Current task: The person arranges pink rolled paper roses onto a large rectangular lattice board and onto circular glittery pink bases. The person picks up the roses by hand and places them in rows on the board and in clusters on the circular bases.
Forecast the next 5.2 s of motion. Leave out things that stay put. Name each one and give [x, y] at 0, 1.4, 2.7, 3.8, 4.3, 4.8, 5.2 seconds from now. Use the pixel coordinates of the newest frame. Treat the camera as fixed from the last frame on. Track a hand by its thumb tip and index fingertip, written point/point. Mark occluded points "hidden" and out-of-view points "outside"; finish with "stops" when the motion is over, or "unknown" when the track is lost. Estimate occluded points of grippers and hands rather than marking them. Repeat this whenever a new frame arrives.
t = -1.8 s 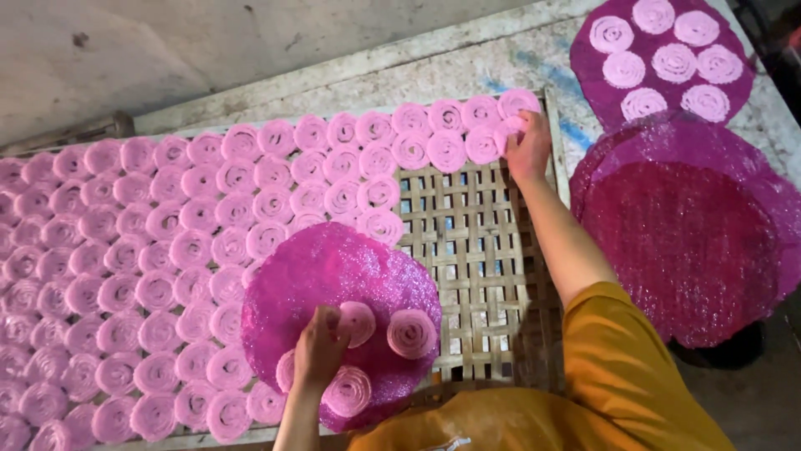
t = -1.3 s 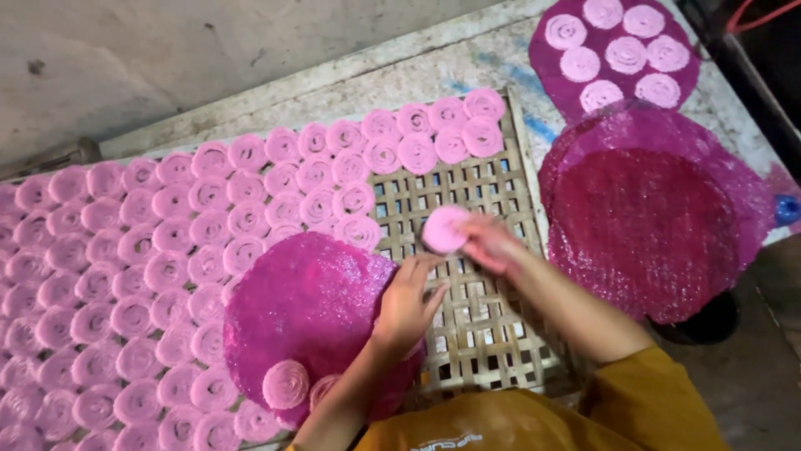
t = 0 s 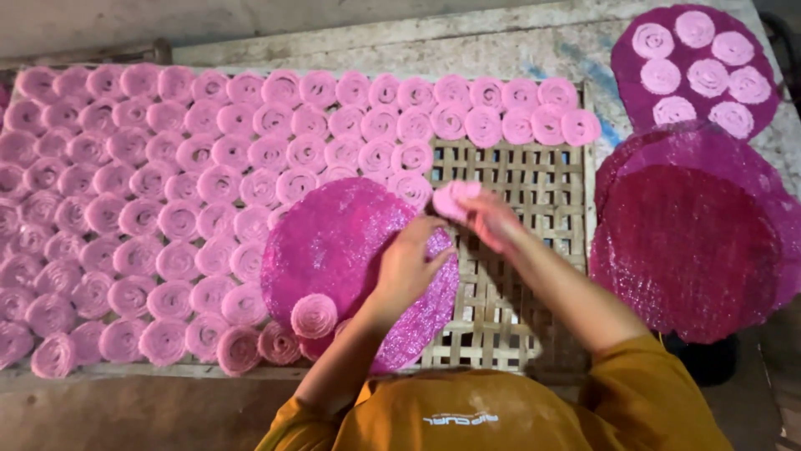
round glittery pink sheet: [357, 273] [357, 273] [357, 273] [461, 206] [679, 215] hidden hidden
pink rolled rose: [456, 200] [434, 133] stops
pink rolled rose: [314, 316] [480, 159] [466, 133] stops
pink rolled rose: [358, 328] [358, 328] [509, 166] [497, 127] stops
left hand: [452, 248]/[440, 221] [417, 271]/[413, 249] [490, 173]/[488, 162] [330, 269]/[327, 252] [304, 300]/[298, 282] outside outside
right hand: [462, 195]/[452, 186] [481, 160]/[479, 157] [515, 165]/[521, 144] [548, 184]/[552, 181] [747, 249]/[768, 255] [323, 270]/[341, 241] outside

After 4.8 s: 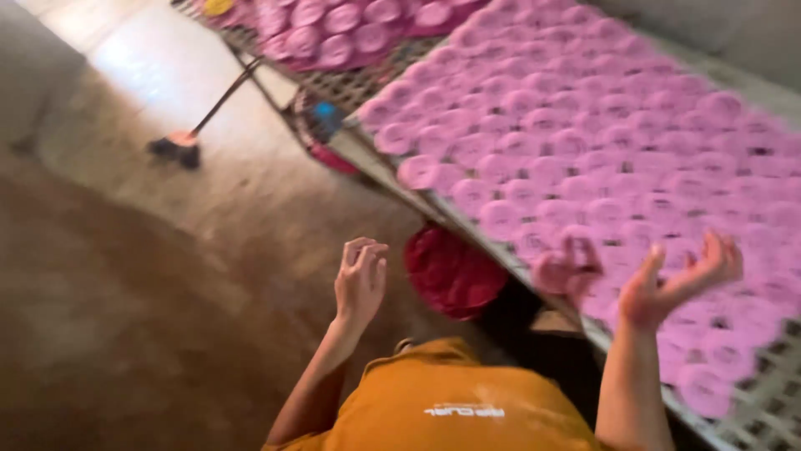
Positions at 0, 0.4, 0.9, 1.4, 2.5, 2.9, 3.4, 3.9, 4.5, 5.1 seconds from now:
round glittery pink sheet: [332, 28] [332, 28] [345, 46] [343, 47] [586, 259] [654, 284] stops
pink rolled rose: hidden outside outside outside [666, 321] [744, 337] [762, 341] outside outside outside
pink rolled rose: hidden hidden outside outside [662, 273] [735, 284] [758, 291] [767, 293] outside outside
pink rolled rose: hidden hidden outside outside [638, 230] [708, 246] [777, 253] stops
pink rolled rose: hidden outside outside outside [598, 205] [657, 235] [693, 239] stops
pink rolled rose: hidden outside outside [314, 0] [596, 271] [681, 293] [719, 295] stops
pink rolled rose: hidden [338, 16] [338, 16] [340, 17] [605, 329] [683, 348] [709, 352] stops
pink rolled rose: hidden [269, 19] [269, 19] [277, 28] [538, 222] [610, 262] stops
pink rolled rose: hidden [302, 27] [302, 27] [308, 32] [543, 285] [633, 315] [658, 314] stops
left hand: [380, 263]/[383, 252] [233, 186]/[230, 173] [270, 63]/[269, 52] [282, 23]/[280, 23] [585, 162]/[589, 161] [615, 196]/[629, 179] [719, 280]/[732, 263] [742, 290]/[747, 277] outside [678, 252]/[682, 222]
right hand: [657, 252]/[705, 242] [404, 74]/[402, 60] [392, 52]/[401, 44] [386, 28]/[390, 27] [663, 355]/[667, 355] [716, 373]/[745, 385] [726, 345]/[733, 341] outside outside outside

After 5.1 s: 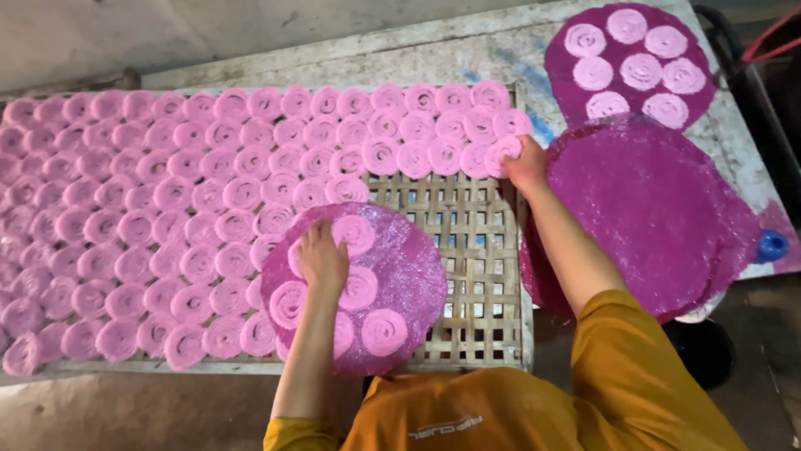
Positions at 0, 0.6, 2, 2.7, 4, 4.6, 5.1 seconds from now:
pink rolled rose: [353, 234] [385, 228] [366, 179] stops
pink rolled rose: [302, 257] [302, 257] [278, 251] [396, 205] [401, 182] stops
pink rolled rose: [357, 287] [357, 287] [357, 287] [328, 279] [414, 254] [442, 215] [441, 183]
pink rolled rose: [384, 331] [384, 331] [384, 331] [384, 331] [384, 331] [374, 307] [373, 310]
left hand: [344, 242]/[327, 220] [394, 240]/[389, 213] [284, 252]/[265, 241] [338, 282]/[331, 260] [382, 287]/[382, 267] [369, 302]/[367, 284] [371, 304]/[369, 291]
right hand: [502, 157]/[509, 143] [440, 214]/[429, 224] [397, 216]/[398, 200] [417, 200]/[410, 190] [439, 233]/[431, 236] [447, 213]/[445, 197] [455, 180]/[461, 166]

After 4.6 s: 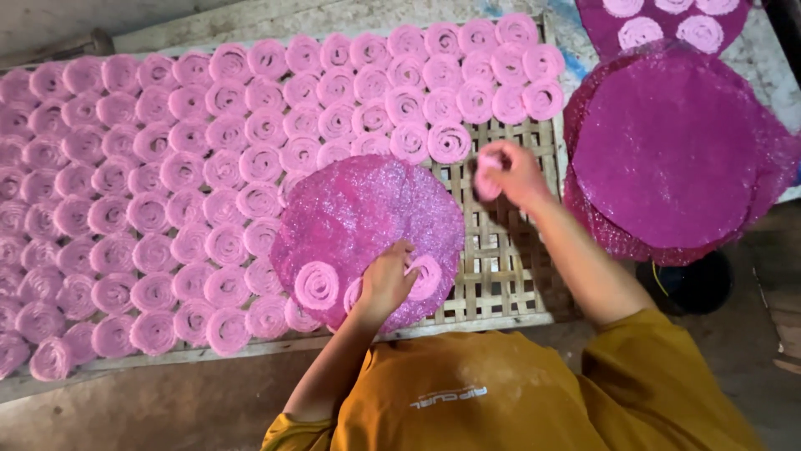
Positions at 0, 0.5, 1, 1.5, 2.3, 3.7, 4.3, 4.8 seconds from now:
pink rolled rose: [488, 173] [480, 139] [473, 143] stops
pink rolled rose: [423, 276] [423, 278] [478, 259] [509, 128] [504, 143] stops
pink rolled rose: [317, 284] [317, 284] [317, 284] [323, 279] [508, 181] [542, 131] [536, 146] [536, 146]
pink rolled rose: [358, 296] [358, 296] [358, 296] [358, 296] [358, 296] [368, 296] [444, 252] [457, 200]
left hand: [415, 271]/[409, 253] [416, 273]/[413, 259] [477, 258]/[474, 241] [321, 279]/[306, 258] [431, 269]/[417, 244] [358, 290]/[349, 284] [379, 242]/[369, 224] [280, 225]/[273, 216]
right hand: [485, 170]/[481, 153] [486, 134]/[492, 118] [494, 231]/[474, 240] [508, 132]/[514, 115] [506, 186]/[504, 181] [551, 109]/[555, 109] [457, 239]/[448, 235] [469, 197]/[467, 179]

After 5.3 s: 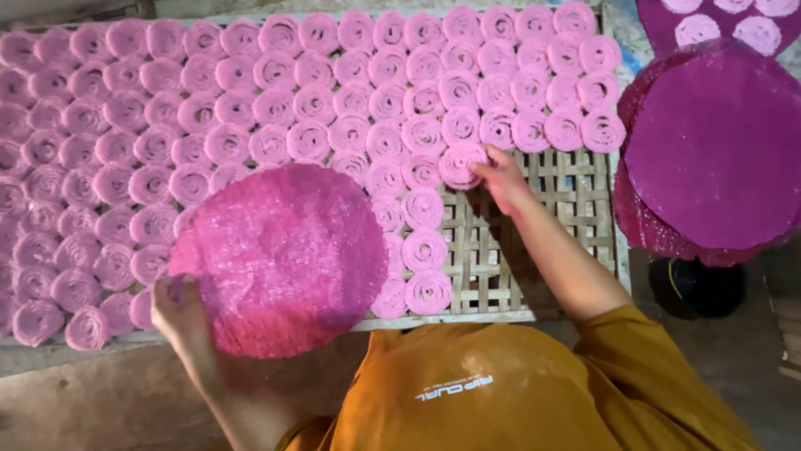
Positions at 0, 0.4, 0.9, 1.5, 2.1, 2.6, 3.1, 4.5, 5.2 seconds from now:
round glittery pink sheet: [278, 259] [289, 262] [411, 222] [696, 154] hidden hidden hidden hidden hidden
pink rolled rose: [463, 164] [460, 165] [470, 171] [483, 181] stops
pink rolled rose: hidden hidden hidden hidden hidden outside outside [8, 93] outside
left hand: [190, 276]/[182, 278] [206, 263]/[196, 260] [464, 231]/[461, 210] [464, 258]/[463, 233] [311, 393]/[295, 378] outside outside outside outside
right hand: [474, 167]/[472, 149] [470, 174]/[480, 140] [484, 196]/[467, 181] [785, 160]/[799, 154] [402, 253]/[405, 231] [52, 352]/[38, 347] outside [70, 173]/[76, 140] [72, 176]/[88, 161]

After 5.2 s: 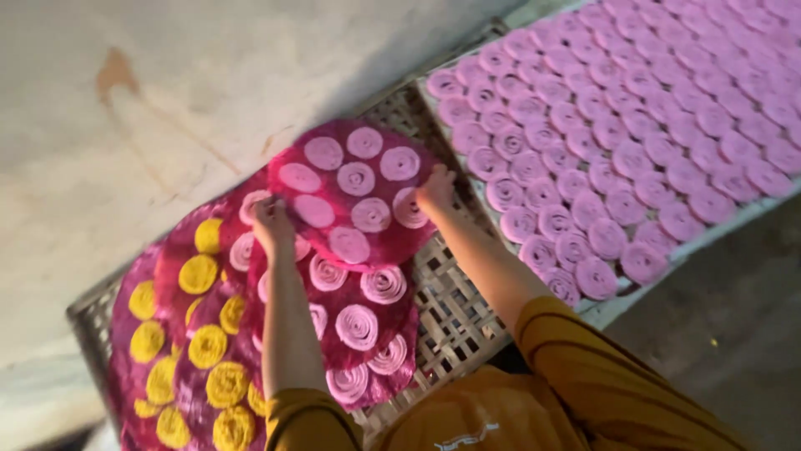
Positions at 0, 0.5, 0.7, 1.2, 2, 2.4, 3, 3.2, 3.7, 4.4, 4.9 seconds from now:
round glittery dark pink sheet: [353, 194] [352, 187] [357, 195] [631, 226] outside outside stops
pink rolled rose: [364, 143] [358, 135] [360, 141] [534, 120] outside outside outside outside outside outside outside
pink rolled rose: [323, 153] [318, 146] [318, 151] [489, 120] outside [767, 91] [800, 72] outside outside outside outside
left hand: [279, 199]/[274, 196] [285, 192]/[278, 189] [285, 189]/[278, 185] [515, 183]/[513, 170] [723, 102]/[726, 84] [762, 102]/[746, 90] [788, 81]/[778, 68] outside/[798, 68] outside outside [768, 130]/[750, 119]
right hand: [420, 184]/[433, 165] [418, 173]/[431, 152] [411, 171]/[415, 163] [693, 168]/[680, 147] outside outside outside outside outside outside outside

